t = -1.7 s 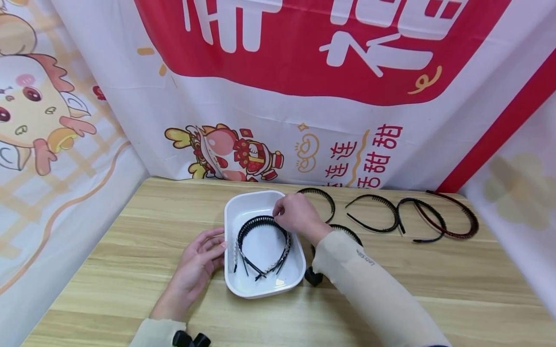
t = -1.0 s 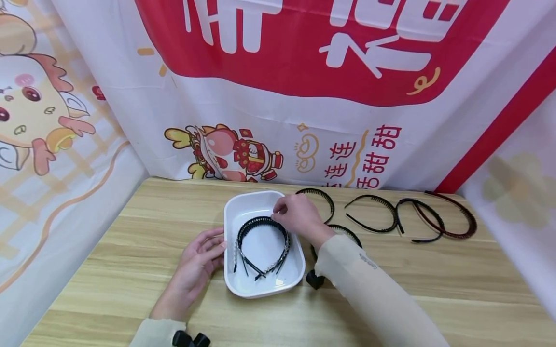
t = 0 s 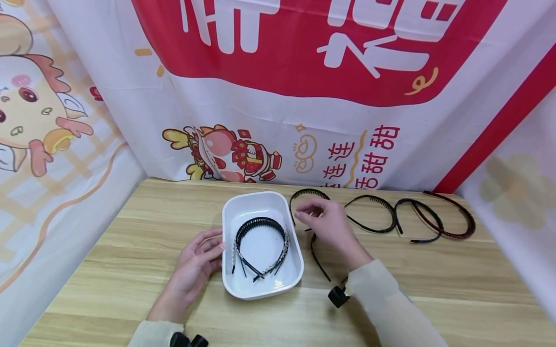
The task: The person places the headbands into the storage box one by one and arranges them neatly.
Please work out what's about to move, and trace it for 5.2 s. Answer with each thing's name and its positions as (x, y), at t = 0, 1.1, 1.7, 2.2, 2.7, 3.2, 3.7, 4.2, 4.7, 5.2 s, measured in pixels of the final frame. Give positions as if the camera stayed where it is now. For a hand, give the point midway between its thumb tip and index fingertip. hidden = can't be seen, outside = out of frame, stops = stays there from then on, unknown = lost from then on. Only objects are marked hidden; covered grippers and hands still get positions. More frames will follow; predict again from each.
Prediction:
black toothed headband: (314, 242) (314, 242) (314, 242) (314, 242) (335, 222) stops
right hand: (293, 212) (339, 230) (356, 237) (355, 241) stops

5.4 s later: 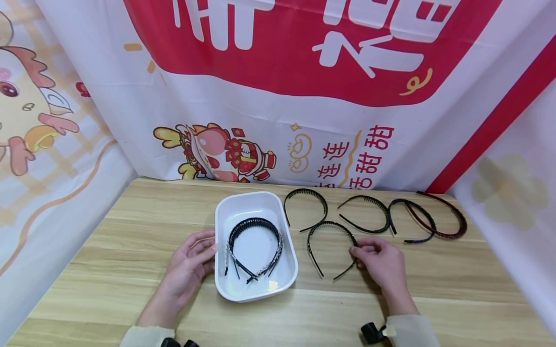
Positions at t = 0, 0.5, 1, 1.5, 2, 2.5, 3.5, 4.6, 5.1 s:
black toothed headband: (329, 224) (330, 221) (332, 212) (332, 206) (332, 205) (328, 207) (314, 213) (287, 206) (265, 206)
right hand: (349, 245) (350, 243) (353, 238) (353, 233) (352, 233) (349, 234) (336, 238) (307, 227) (282, 218)

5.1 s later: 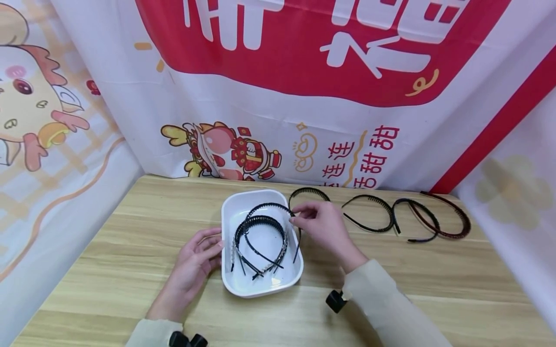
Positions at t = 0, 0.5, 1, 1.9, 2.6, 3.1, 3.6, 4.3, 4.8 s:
black toothed headband: (270, 204) (260, 207) (258, 212) (257, 214) (257, 214) (256, 214) (254, 214) (254, 214) (254, 208)
right hand: (287, 216) (272, 214) (268, 216) (268, 217) (268, 218) (266, 216) (267, 218) (269, 217) (269, 213)

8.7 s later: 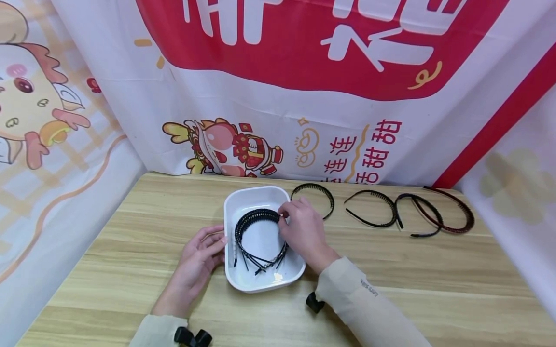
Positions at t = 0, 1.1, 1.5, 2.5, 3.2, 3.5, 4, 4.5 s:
right hand: (277, 215) (277, 215) (277, 216) (279, 211) (304, 207) (313, 209) (322, 211) (325, 210)

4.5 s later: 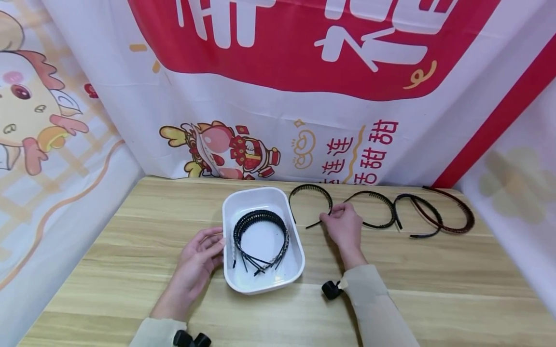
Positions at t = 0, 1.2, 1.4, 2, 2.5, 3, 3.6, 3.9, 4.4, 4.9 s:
black toothed headband: (311, 186) (312, 189) (312, 189) (313, 185) (316, 178) (315, 171) (303, 172) (295, 177) (278, 185) (270, 192)
right hand: (323, 211) (325, 210) (325, 211) (328, 207) (333, 202) (332, 198) (321, 199) (313, 201) (299, 208) (292, 214)

